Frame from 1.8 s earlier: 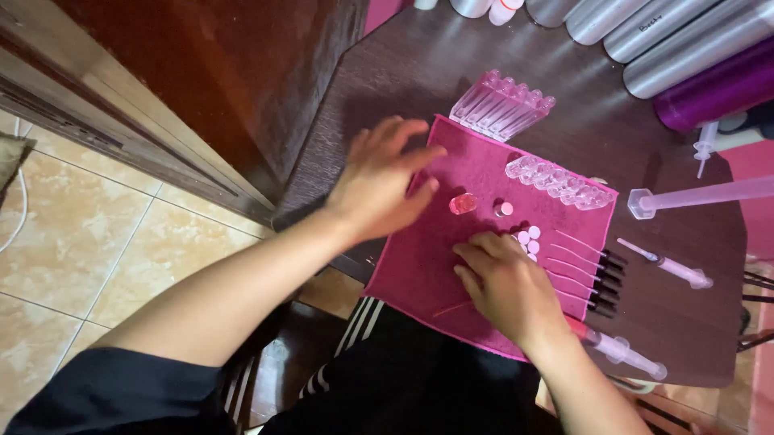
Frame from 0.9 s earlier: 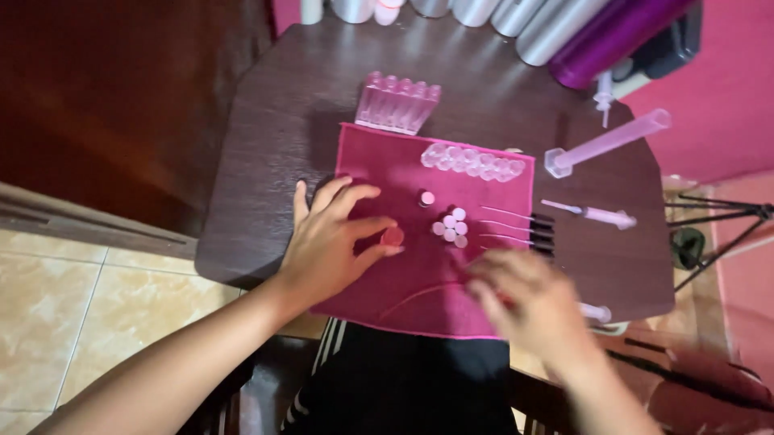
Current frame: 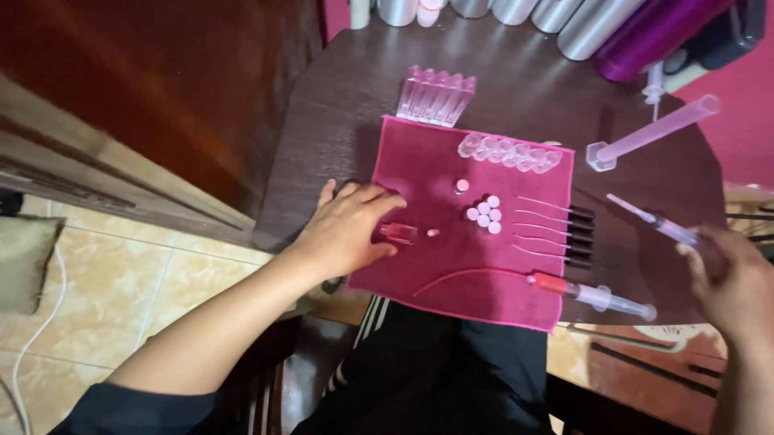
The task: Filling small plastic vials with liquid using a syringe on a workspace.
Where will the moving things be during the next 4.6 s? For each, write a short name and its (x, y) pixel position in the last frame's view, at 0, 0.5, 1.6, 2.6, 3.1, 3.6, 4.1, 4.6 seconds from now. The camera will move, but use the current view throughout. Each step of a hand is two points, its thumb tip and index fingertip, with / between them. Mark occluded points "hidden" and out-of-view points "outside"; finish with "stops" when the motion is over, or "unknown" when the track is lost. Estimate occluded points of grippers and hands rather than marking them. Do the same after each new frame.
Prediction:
clear syringe with needle: (680, 234) (673, 251) (469, 305) (464, 309) (610, 315) (596, 292) (574, 238) (492, 193)
translucent needle cap: (623, 204) (636, 218) (414, 293) (405, 287) (348, 197) (372, 204) stops
left hand: (394, 253)/(404, 204) (408, 245)/(406, 239) (400, 294)/(393, 286) (397, 279)/(383, 275) (339, 207)/(324, 203) (380, 226)/(357, 227) (336, 172)/(317, 191) (325, 188)/(304, 149)
right hand: (686, 247)/(695, 231) (671, 265)/(675, 251) (493, 328)/(489, 303) (482, 334)/(489, 306) (613, 332)/(641, 319) (611, 309)/(631, 295) (602, 251)/(628, 212) (552, 207)/(524, 184)

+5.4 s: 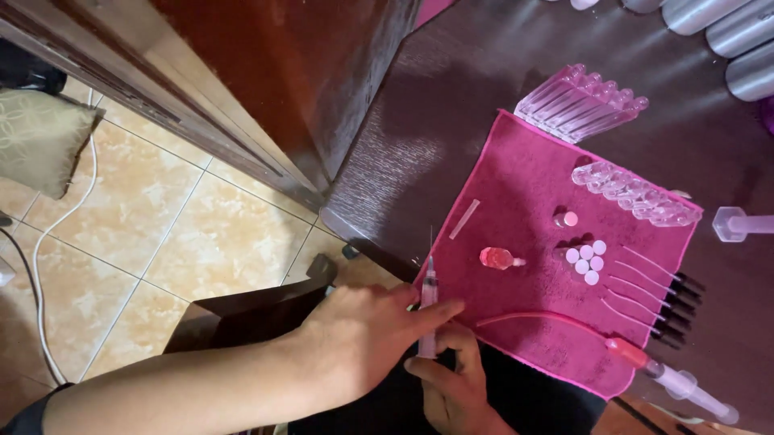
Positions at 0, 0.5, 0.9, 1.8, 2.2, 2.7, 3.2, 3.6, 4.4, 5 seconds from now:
clear syringe with needle: (428, 317) (427, 321) (431, 314) (430, 312) (430, 313) (428, 313) (426, 313) (426, 313) (426, 314) (451, 347)
left hand: (404, 345)/(458, 300) (413, 325)/(430, 311) (419, 328)/(429, 317) (412, 316)/(424, 314) (412, 316)/(422, 317) (412, 317)/(425, 314) (410, 314)/(421, 310) (407, 316)/(418, 312) (409, 307)/(421, 308) (439, 344)/(457, 335)
right hand: (406, 368)/(425, 362) (419, 356)/(410, 362) (430, 352)/(415, 356) (420, 364)/(417, 358) (423, 369)/(417, 360) (419, 367)/(415, 359) (419, 364)/(414, 363) (416, 366)/(411, 366) (418, 368)/(412, 370) (439, 420)/(429, 404)

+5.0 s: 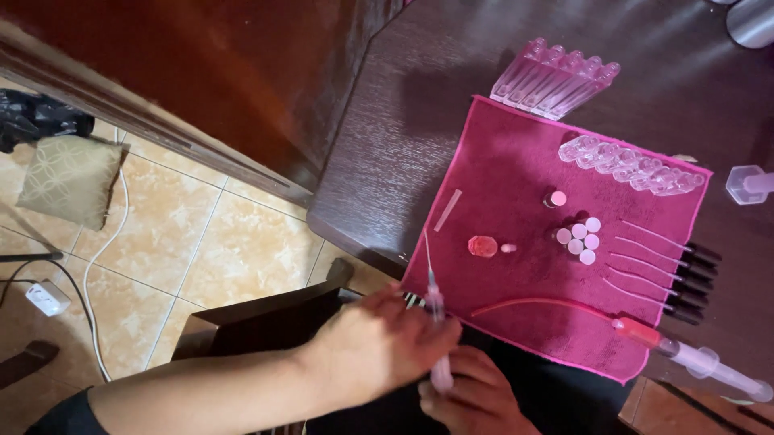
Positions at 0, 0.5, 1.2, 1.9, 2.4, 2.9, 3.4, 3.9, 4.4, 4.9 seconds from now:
clear syringe with needle: (439, 344) (470, 379) (563, 412) (559, 287) (546, 274) (536, 263) (549, 268) (556, 265) (563, 263) (565, 267)
left hand: (425, 342)/(441, 332) (478, 373)/(505, 371) (513, 384)/(537, 376) (516, 286)/(546, 256) (514, 281)/(530, 256) (510, 273)/(525, 247) (516, 280)/(531, 259) (521, 271)/(537, 250) stops
right hand: (432, 418)/(423, 402) (472, 419)/(465, 372) (612, 424)/(567, 417) (574, 334)/(603, 284) (563, 312)/(589, 272) (552, 268)/(563, 258) (574, 274)/(578, 268) (590, 272)/(592, 255) (606, 271)/(609, 261) (621, 285)/(620, 273)

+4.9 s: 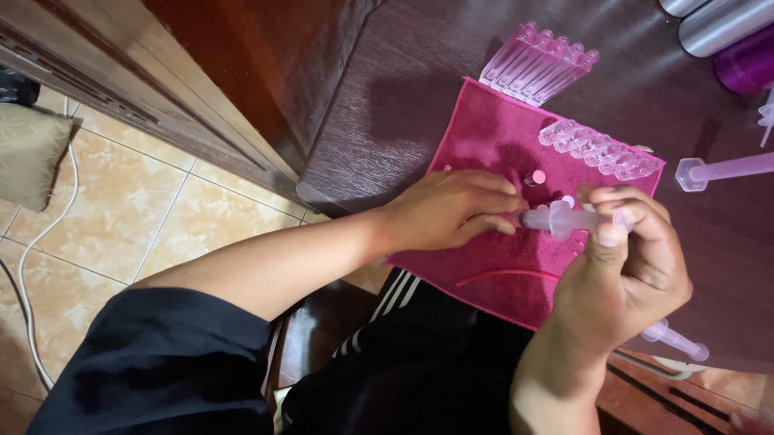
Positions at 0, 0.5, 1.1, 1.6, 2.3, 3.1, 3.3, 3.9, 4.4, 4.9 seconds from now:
clear syringe with needle: (558, 219) (560, 224) (560, 225) (559, 225) (559, 226) (559, 227) (559, 227) (561, 227) (564, 227) (583, 219)
left hand: (513, 229)/(523, 214) (513, 233)/(517, 221) (510, 235)/(519, 217) (510, 237)/(519, 219) (511, 238)/(520, 221) (509, 239)/(521, 221) (509, 238)/(523, 217) (508, 238)/(523, 219) (507, 239)/(520, 217) (472, 247)/(486, 203)
right hand: (614, 220)/(609, 216) (629, 229)/(621, 223) (636, 234)/(624, 226) (649, 236)/(640, 228) (644, 238)/(641, 228) (646, 237)/(642, 230) (647, 233)/(643, 229) (651, 233)/(643, 231) (659, 232)/(651, 227) (608, 221)/(596, 200)

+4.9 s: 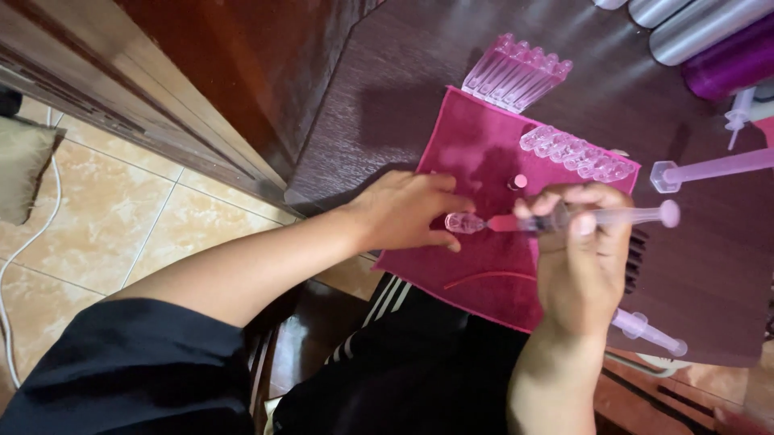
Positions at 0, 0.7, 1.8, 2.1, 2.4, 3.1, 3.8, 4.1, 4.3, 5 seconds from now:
small clear vial of red liquid: (463, 224) (499, 242) (502, 251) stops
clear syringe with needle: (562, 220) (627, 256) (622, 257) (636, 257) (639, 256) (644, 255) (643, 259) (644, 260) (644, 260) (641, 253)
left hand: (460, 250)/(473, 207) (488, 261)/(488, 225) (491, 267)/(489, 240) (489, 264)/(494, 237) (491, 267)/(495, 241) (488, 265)/(498, 237) stops
right hand: (585, 221)/(574, 201) outside/(717, 304) (756, 268)/(746, 292) outside/(767, 300) outside/(766, 295) outside outside/(772, 298) outside/(771, 299) outside/(772, 302) outside/(757, 277)

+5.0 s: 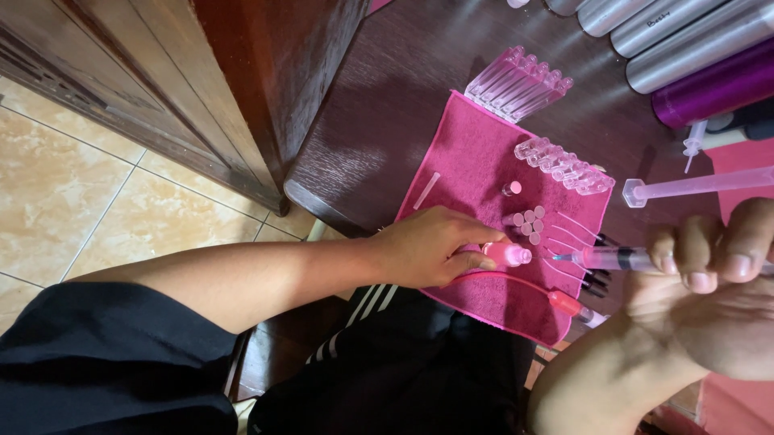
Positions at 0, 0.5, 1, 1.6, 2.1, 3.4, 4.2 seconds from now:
clear syringe with needle: (641, 259) (641, 262) (629, 263) (636, 260) (626, 256) (609, 266) (585, 279)
right hand: outside/(743, 282) outside/(751, 276) outside/(750, 278) outside/(740, 276) outside/(741, 258) outside/(722, 282) (768, 328)/(684, 303)

